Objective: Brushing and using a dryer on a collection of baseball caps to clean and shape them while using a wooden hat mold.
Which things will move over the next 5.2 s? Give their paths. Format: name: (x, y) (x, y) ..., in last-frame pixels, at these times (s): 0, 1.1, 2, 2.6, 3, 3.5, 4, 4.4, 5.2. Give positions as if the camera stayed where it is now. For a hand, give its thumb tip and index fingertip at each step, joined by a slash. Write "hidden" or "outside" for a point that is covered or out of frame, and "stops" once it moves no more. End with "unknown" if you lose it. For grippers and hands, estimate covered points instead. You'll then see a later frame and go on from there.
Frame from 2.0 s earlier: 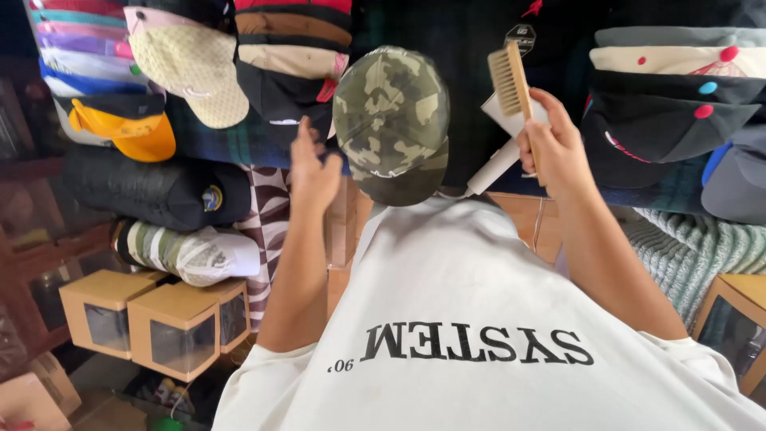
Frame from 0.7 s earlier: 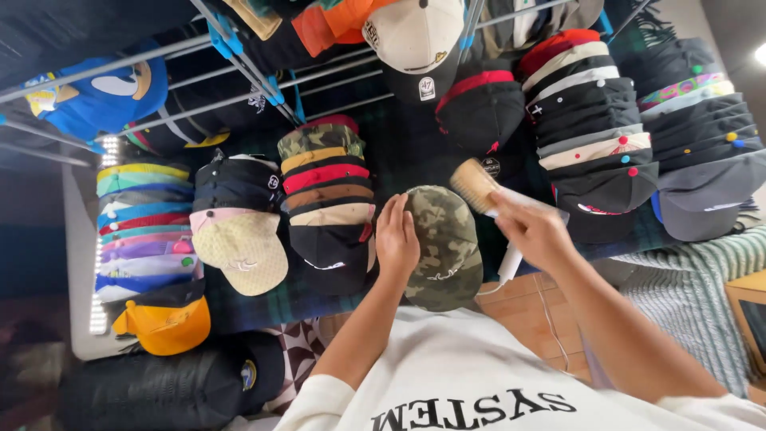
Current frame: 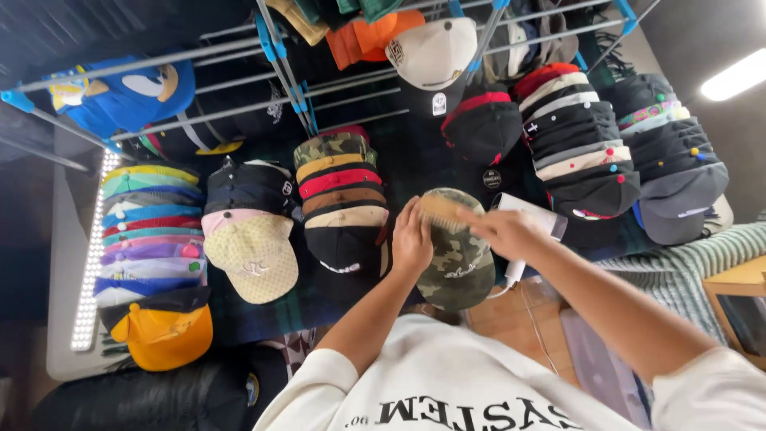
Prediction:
wooden bristle brush: (452, 215) (448, 170) (418, 252) (402, 257) (417, 185) (515, 237) (467, 187) (514, 242) (497, 309)
left hand: (424, 215)/(422, 198) (450, 268)/(410, 263) (427, 287)/(423, 278) (430, 298)/(432, 289) (433, 300)/(433, 289) (426, 238)/(411, 225) (467, 201)/(458, 190) (470, 206)/(457, 190) (470, 216)/(469, 197)
right hand: (474, 226)/(470, 222) (471, 174)/(469, 170) (437, 230)/(421, 245) (381, 253)/(381, 239) (419, 179)/(415, 176) (541, 253)/(530, 235) (486, 198)/(475, 184) (538, 256)/(528, 247) (507, 336)/(505, 318)

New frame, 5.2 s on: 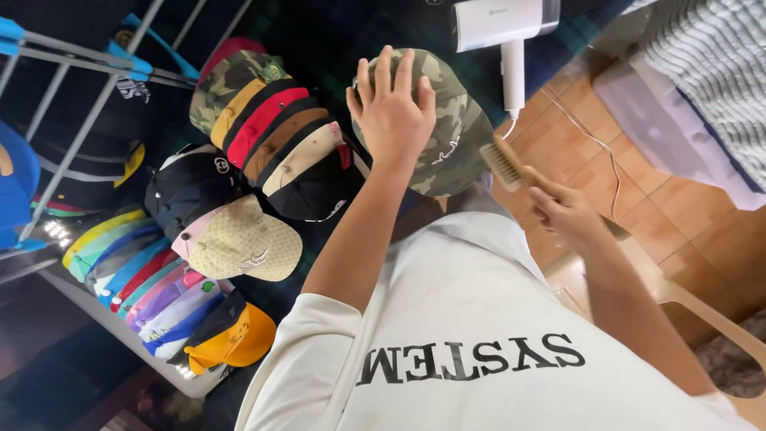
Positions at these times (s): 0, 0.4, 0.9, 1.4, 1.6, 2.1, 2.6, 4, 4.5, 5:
wooden bristle brush: (510, 165) (444, 54) (504, 141) (385, 31) (454, 54) (489, 127) (486, 150) (470, 174) (416, 185) (517, 183)
left hand: (424, 81)/(410, 54) (419, 82)/(405, 53) (416, 72)/(405, 47) (409, 77)/(401, 56) (411, 77)/(401, 58) (408, 77)/(396, 63) (408, 76)/(393, 56) (429, 90)/(425, 65) (428, 94)/(417, 98) unknown
right hand: (533, 191)/(524, 168) (461, 75)/(455, 57) (526, 168)/(515, 140) (419, 35)/(392, 17) (482, 72)/(466, 51) (519, 144)/(503, 121) (508, 176)/(500, 146) (484, 205)/(481, 179) (438, 195)/(413, 186) (520, 216)/(521, 190)

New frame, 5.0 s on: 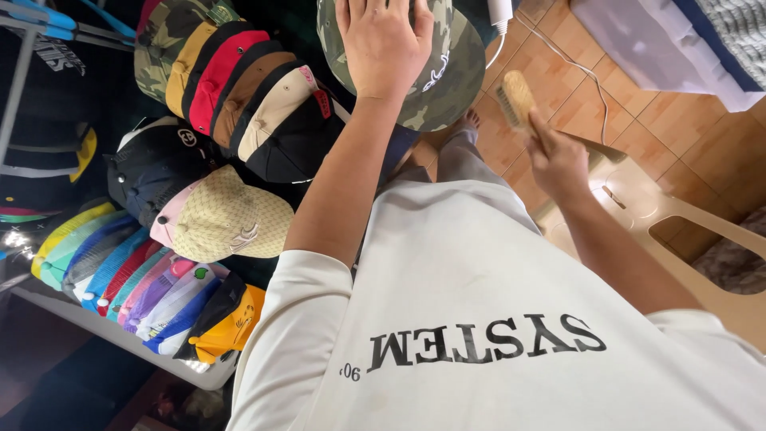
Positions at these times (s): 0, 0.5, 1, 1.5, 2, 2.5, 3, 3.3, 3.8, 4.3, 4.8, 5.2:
wooden bristle brush: (521, 105) (463, 15) (486, 88) (440, 121) (456, 76) (419, 50) (341, 21) outside (364, 20) outside outside outside
right hand: (528, 142)/(526, 113) (463, 43)/(461, 12) (499, 126)/(498, 96) (452, 146)/(457, 116) (458, 128)/(469, 85) (451, 93)/(442, 56) (411, 49)/(390, 45) (418, 20)/(393, 22) (436, 27)/(423, 37) (441, 51)/(430, 59) (440, 39)/(436, 55) (441, 38)/(437, 51)

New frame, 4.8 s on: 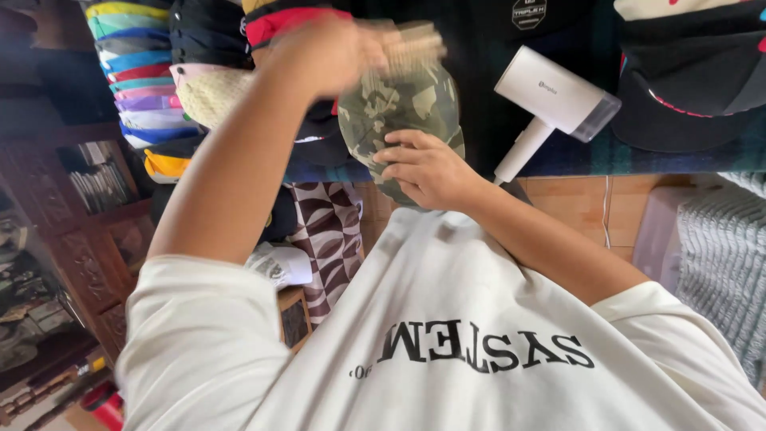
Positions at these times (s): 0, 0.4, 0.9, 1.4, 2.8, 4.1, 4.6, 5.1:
wooden bristle brush: (405, 46) (417, 23) (336, 107) (341, 158) (345, 180) (370, 173) (375, 168) (461, 174)
left hand: (378, 76)/(392, 69) (388, 29)/(392, 14) (326, 122)/(328, 104) (342, 182)/(341, 160) (355, 215)/(344, 188) (395, 196)/(373, 182) (393, 181)/(368, 173) (483, 211)/(462, 188)
right hand: (397, 174)/(386, 180) (395, 175)/(386, 179) (379, 114)/(367, 117) (354, 102)/(344, 90) (361, 101)/(345, 83) (374, 104)/(369, 88) unknown

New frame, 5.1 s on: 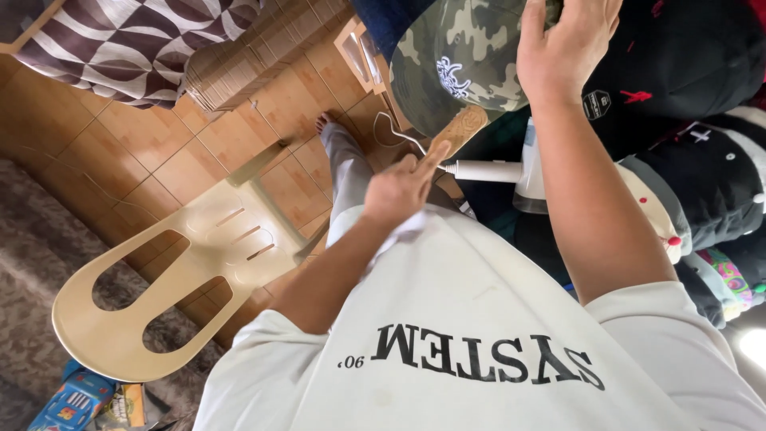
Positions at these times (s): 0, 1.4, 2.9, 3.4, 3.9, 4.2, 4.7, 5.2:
wooden bristle brush: (452, 136) (489, 28) outside outside (668, 85) (525, 109) (513, 118) (513, 118)
left hand: (427, 177)/(441, 146) (419, 78)/(439, 38) outside outside (501, 27)/outside outside outside outside
right hand: outside (567, 2)/outside outside (529, 4)/outside (609, 98)/(656, 108) (511, 118)/(543, 112) (505, 140)/(520, 132) (563, 90)/(560, 87)

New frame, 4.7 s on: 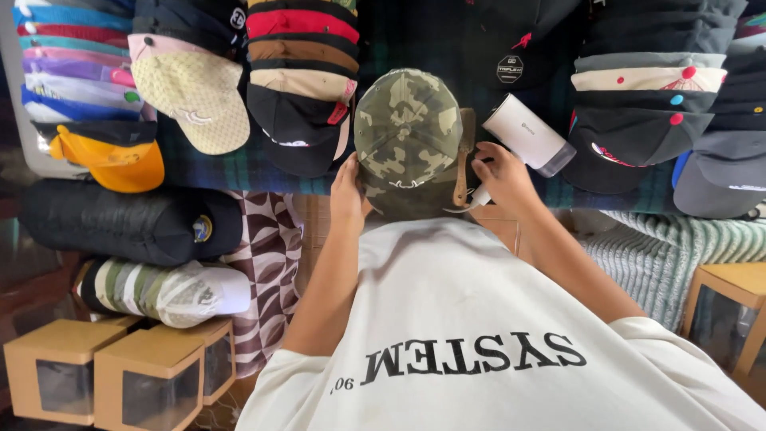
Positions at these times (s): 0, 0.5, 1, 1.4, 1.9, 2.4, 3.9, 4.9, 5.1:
camouflage baseball cap: (408, 141) (408, 141) (404, 143) (409, 128) (413, 128) (394, 160) (415, 136) (363, 116) (375, 105)
left hand: (353, 159)/(356, 149) (352, 133)/(357, 129) (346, 130)/(354, 125) (330, 126)/(332, 106) (339, 145)/(322, 86) (306, 116)/(322, 116) (377, 145)/(382, 126) (374, 172)/(384, 178) (361, 159)/(375, 164)
right hand: (476, 162)/(481, 145) (461, 122)/(464, 110) (448, 123)/(458, 123) (485, 138)/(489, 105) (493, 125)/(496, 94) (481, 150)/(475, 145) (430, 202)/(421, 166) (402, 169)/(400, 157) (399, 159)/(401, 141)

